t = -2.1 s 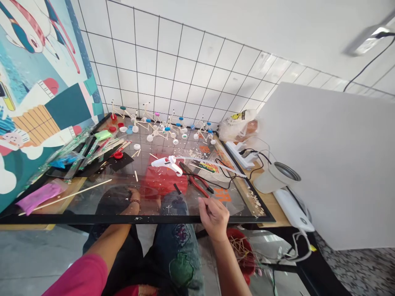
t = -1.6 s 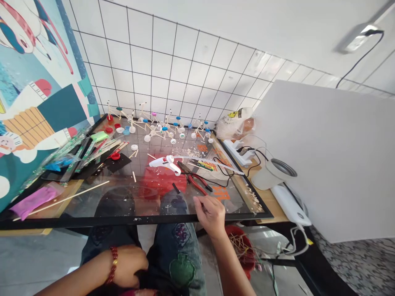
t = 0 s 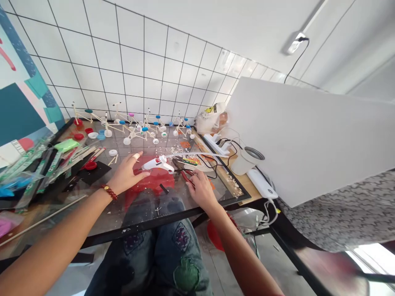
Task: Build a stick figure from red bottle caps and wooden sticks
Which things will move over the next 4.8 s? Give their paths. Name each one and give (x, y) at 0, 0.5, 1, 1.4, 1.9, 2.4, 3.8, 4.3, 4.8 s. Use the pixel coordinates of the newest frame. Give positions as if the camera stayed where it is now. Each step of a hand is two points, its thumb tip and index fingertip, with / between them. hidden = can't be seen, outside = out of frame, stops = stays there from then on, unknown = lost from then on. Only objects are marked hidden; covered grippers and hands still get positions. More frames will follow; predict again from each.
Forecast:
white hot glue gun: (159, 164) (159, 164) (159, 164) (159, 164) (158, 162) (158, 162) (157, 161) (160, 162) (178, 150)
red-handled pliers: (183, 171) (183, 171) (183, 171) (183, 171) (186, 172) (191, 173) stops
yellow-green utility knife: (191, 162) (191, 162) (192, 160) (194, 159) (197, 158) (199, 156) hidden hidden hidden
left hand: (149, 171)/(144, 153) (142, 166)/(140, 150) (142, 166)/(138, 150) (141, 165)/(136, 149) (140, 164)/(136, 150) (139, 164)/(137, 151) (152, 167)/(152, 166) unknown
right hand: (189, 182)/(189, 181) (199, 163)/(197, 164) (201, 156)/(200, 158) (194, 163)/(194, 166) (196, 163)/(195, 164) (204, 161)/(203, 160) (168, 152)/(171, 158) (170, 167)/(168, 162) (185, 159)/(186, 156)

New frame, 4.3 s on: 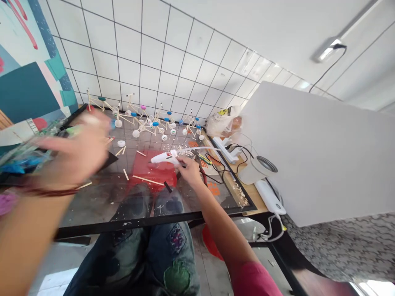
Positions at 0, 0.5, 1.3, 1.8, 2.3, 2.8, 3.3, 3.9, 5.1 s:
white hot glue gun: (168, 158) (187, 147) (198, 146) (217, 152) (189, 146) (190, 141) stops
right hand: (176, 164)/(175, 158) (192, 158)/(193, 155) (194, 162)/(196, 162) (210, 166)/(213, 165) (187, 157)/(188, 154) (190, 152)/(192, 151) (191, 166)/(197, 155) (149, 155)/(148, 157) (126, 152)/(125, 153)

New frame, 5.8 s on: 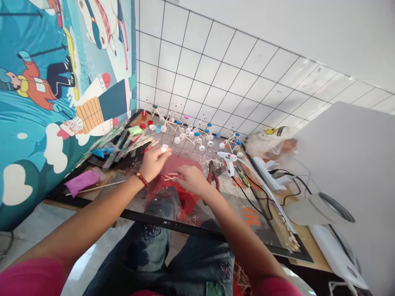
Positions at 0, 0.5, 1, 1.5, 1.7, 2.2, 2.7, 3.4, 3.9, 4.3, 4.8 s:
medium-length wooden stick: (187, 182) (187, 178) (216, 180) (195, 173) (194, 171) (191, 167) stops
short wooden stick: (172, 174) (172, 174) (172, 174) (172, 174) (172, 174) (172, 174) (172, 174) (172, 174) (181, 163) (178, 166) (173, 162)
short wooden stick: (170, 178) (170, 178) (170, 178) (170, 178) (170, 178) (170, 178) (174, 178) (178, 167) (175, 163) (176, 163) (171, 162)
left hand: (170, 153)/(171, 153) (183, 171)/(186, 170) (177, 160)/(175, 153) (183, 166)/(179, 163) (187, 171)/(182, 169) (181, 161)/(178, 161) (176, 157)/(172, 156) (182, 161)/(177, 163) (180, 163)/(175, 161) (184, 167)/(180, 165) (178, 158)/(174, 159)
right hand: (176, 178)/(176, 178) (192, 181)/(189, 182) (214, 179)/(212, 175) (193, 177)/(191, 167) (184, 183)/(187, 162) (190, 176)/(185, 173) (178, 175)/(175, 177) (182, 170)/(177, 169) (184, 168)/(181, 168) (179, 170)/(177, 169) (175, 183)/(174, 185)

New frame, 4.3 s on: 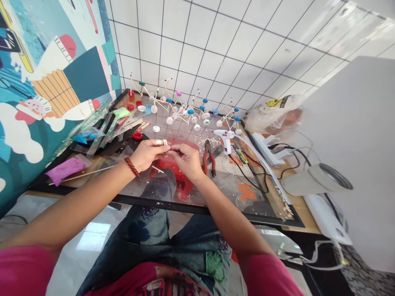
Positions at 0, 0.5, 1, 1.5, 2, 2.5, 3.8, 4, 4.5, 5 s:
short wooden stick: (157, 169) (160, 165) (170, 149) (173, 152) (173, 158) (173, 161) (173, 161) (173, 163) (173, 163) (175, 154)
left hand: (172, 147)/(169, 146) (166, 139)/(163, 140) (173, 146)/(170, 145) (177, 149)/(173, 150) (179, 160)/(174, 158) (178, 159)/(171, 160) (180, 158)/(173, 157) stops
right hand: (170, 151)/(167, 150) (167, 165)/(166, 168) (171, 151)/(170, 152) (172, 156)/(173, 142) (168, 165)/(168, 144) (169, 165)/(165, 148) (166, 168)/(167, 144) (165, 170)/(165, 150) (164, 170)/(165, 150) (164, 170)/(168, 142)

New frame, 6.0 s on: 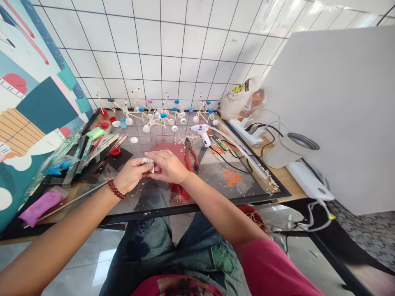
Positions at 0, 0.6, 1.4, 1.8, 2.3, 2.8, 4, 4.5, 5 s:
left hand: (156, 166)/(154, 167) (155, 164)/(153, 167) (156, 165)/(154, 167) (154, 163)/(154, 166) (154, 163)/(152, 167) (154, 165)/(152, 164) (148, 159)/(148, 160) (142, 156)/(143, 155) (150, 163)/(148, 170)
right hand: (149, 174)/(143, 158) (149, 173)/(143, 157) (149, 173)/(145, 159) (149, 172)/(145, 158) (148, 174)/(145, 158) (148, 178)/(144, 154) (152, 176)/(148, 161) (157, 158)/(151, 155) (155, 161)/(155, 162)

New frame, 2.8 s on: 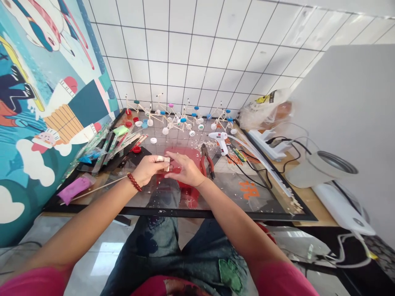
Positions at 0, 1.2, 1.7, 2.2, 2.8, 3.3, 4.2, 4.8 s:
red bottle cap: (128, 124) (128, 124) (128, 124) (128, 124) (128, 124) (128, 124) (123, 120) (116, 114)
red bottle cap: (136, 119) (136, 119) (136, 119) (136, 119) (136, 119) (136, 119) (131, 115) (121, 113)
left hand: (173, 165)/(170, 164) (167, 159)/(166, 160) (162, 155)/(162, 155) (169, 163)/(165, 169) (131, 121)/(130, 121) (128, 125)/(129, 120) (134, 122)/(134, 119) (127, 111)/(124, 111)
right hand: (165, 176)/(164, 154) (168, 175)/(166, 161) (175, 159)/(169, 155) (173, 161)/(172, 162) (178, 157)/(176, 159) (166, 166)/(164, 169) (169, 165)/(164, 166) (169, 165)/(167, 169)

